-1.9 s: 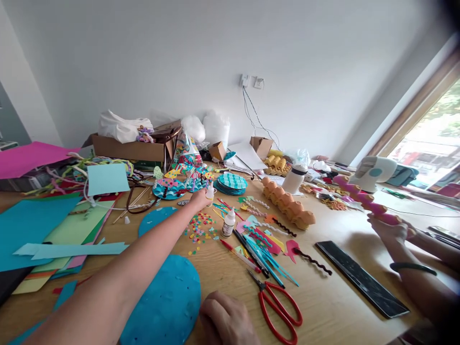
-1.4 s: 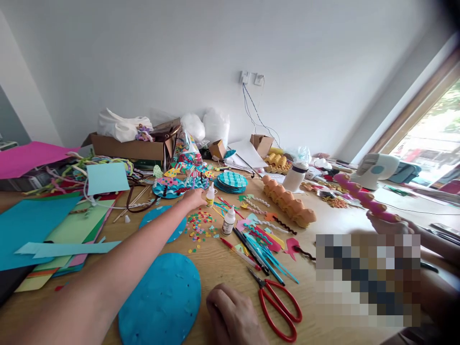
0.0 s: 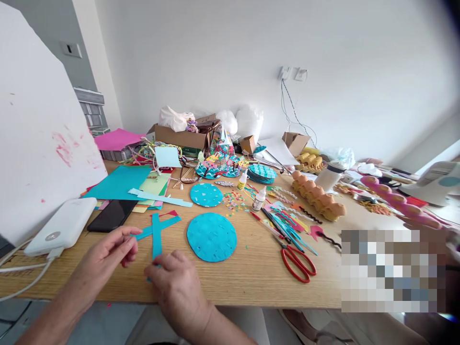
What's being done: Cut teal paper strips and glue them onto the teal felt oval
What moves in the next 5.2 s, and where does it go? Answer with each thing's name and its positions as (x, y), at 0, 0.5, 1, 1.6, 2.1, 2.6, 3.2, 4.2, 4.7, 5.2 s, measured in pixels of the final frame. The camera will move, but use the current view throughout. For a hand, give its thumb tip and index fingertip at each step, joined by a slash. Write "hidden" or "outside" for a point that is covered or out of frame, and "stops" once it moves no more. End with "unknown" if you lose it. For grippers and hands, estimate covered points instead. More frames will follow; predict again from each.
teal paper strip: (157, 247) (172, 255) (234, 278) (260, 259) (236, 238) (227, 235) (225, 235) (224, 236) (221, 240) (220, 239)
left hand: (141, 238)/(144, 233) (159, 223)/(163, 217) (218, 241)/(221, 236) (182, 219)/(188, 218) (185, 222)/(192, 223) (179, 223)/(191, 221) (179, 223)/(192, 222) (182, 225)/(194, 226) (187, 224)/(194, 225) (186, 226)/(195, 227)
right hand: (151, 276)/(147, 277) (199, 299)/(173, 288) (238, 272)/(235, 258) (238, 239)/(230, 233) (221, 230)/(211, 224) (217, 231)/(208, 225) stops

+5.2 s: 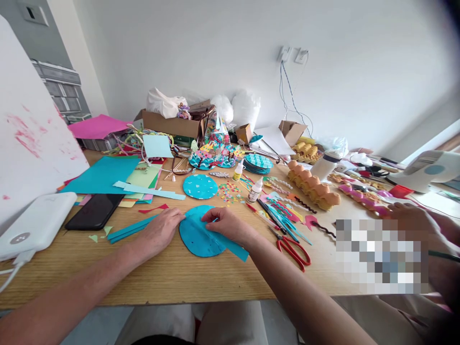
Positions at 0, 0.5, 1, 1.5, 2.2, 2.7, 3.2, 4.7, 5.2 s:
teal paper strip: (214, 234) (215, 233) (213, 232) (215, 236) (217, 232) (217, 237) (216, 240) (194, 248) (189, 247)
teal felt oval: (204, 231) (204, 231) (204, 231) (204, 231) (204, 231) (204, 231) (204, 231) (197, 238) (196, 239)
left hand: (178, 221)/(187, 221) (176, 217)/(187, 219) (177, 218)/(186, 220) (190, 247)/(197, 247) (205, 252)/(211, 249) (195, 261)/(198, 264) (193, 256)/(196, 261) (188, 236)/(191, 230) (183, 236)/(188, 230)
right hand: (208, 228)/(200, 223) (208, 227)/(200, 223) (205, 225)/(198, 220) (205, 225)/(206, 223) (208, 222)/(208, 217) (208, 228)/(208, 224) (216, 234)/(216, 225) (227, 232)/(219, 225) (221, 233)/(215, 228)

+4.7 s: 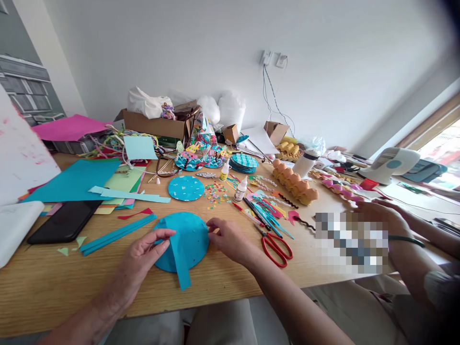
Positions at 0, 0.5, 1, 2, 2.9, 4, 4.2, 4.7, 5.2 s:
teal paper strip: (178, 252) (172, 252) (173, 251) (186, 234) (199, 216) (200, 221) (202, 224) (208, 226) (209, 226)
teal felt oval: (181, 241) (179, 242) (179, 242) (184, 236) (198, 234) stops
left hand: (170, 240)/(174, 234) (165, 241)/(171, 234) (164, 240)/(171, 232) (159, 252)/(163, 257) (200, 220)/(208, 210) (198, 222)/(204, 219) (201, 224)/(205, 222) (203, 230)/(210, 224) (203, 231)/(211, 223)
right hand: (212, 233)/(204, 227) (206, 234)/(200, 229) (177, 279)/(179, 262) (203, 257)/(198, 248) (220, 226)/(210, 222) (263, 228)/(258, 229) (224, 200)/(219, 204) (152, 175)/(149, 177) (146, 178)/(147, 183)

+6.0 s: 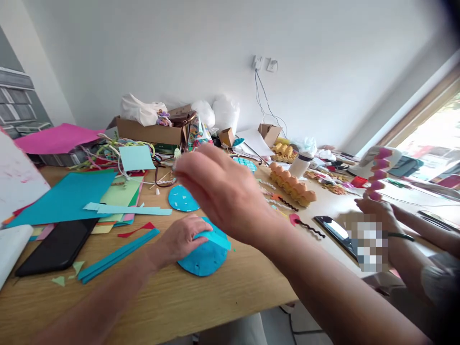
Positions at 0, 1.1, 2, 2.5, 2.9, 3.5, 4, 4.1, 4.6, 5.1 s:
teal paper strip: (210, 235) (213, 238) (213, 238) (217, 243) (219, 240) (221, 239) (224, 243) (223, 243) (225, 246) (225, 248)
wooden skewer: hidden (251, 230) (242, 286) (271, 269) (268, 251) (278, 252) (293, 254) (296, 255) (316, 258) (288, 252)
left hand: (206, 238)/(213, 233) (208, 239)/(212, 233) (210, 238)/(213, 233) (213, 244)/(217, 239) (218, 243)/(220, 238) (219, 241)/(222, 236) (219, 244)/(223, 242) (218, 245)/(222, 242) (218, 247)/(222, 245) (217, 249)/(221, 248)
right hand: (185, 181)/(172, 184) (235, 229)/(229, 228) (197, 298)/(196, 294) (237, 273)/(234, 277) (228, 249)/(227, 239) (239, 244)/(239, 243) (270, 243)/(260, 241) (284, 248)/(272, 235) (315, 276)/(300, 256) (303, 289)/(290, 278)

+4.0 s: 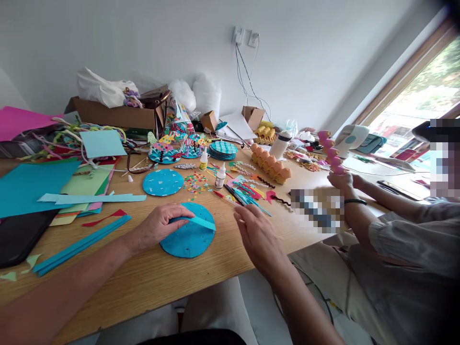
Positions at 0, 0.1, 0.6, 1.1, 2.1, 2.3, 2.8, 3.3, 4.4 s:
wooden skewer: (257, 222) (260, 222) (274, 222) (253, 221) (251, 269) (241, 283) (231, 287) (227, 286) (225, 289)
right hand: (237, 215)/(230, 214) (245, 216)/(238, 206) (272, 238)/(261, 222) (262, 251)/(253, 243) (243, 278)/(240, 280) (241, 288)/(231, 280) (230, 293)/(218, 285) (228, 296)/(213, 286) (224, 299)/(214, 299)

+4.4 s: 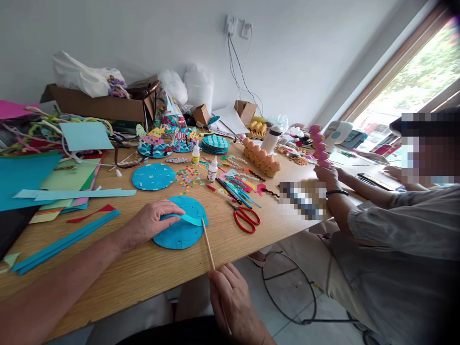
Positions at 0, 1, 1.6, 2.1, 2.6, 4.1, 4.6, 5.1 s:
wooden skewer: (216, 276) (224, 285) (216, 287) (211, 283) (208, 277) (215, 281) (218, 279) (218, 278)
right hand: (215, 286)/(206, 286) (224, 286)/(215, 290) (217, 290)/(206, 294) (211, 287)/(201, 291) (207, 281)/(197, 281) (214, 284)/(204, 284) (216, 282)/(206, 281) (216, 281)/(205, 279)

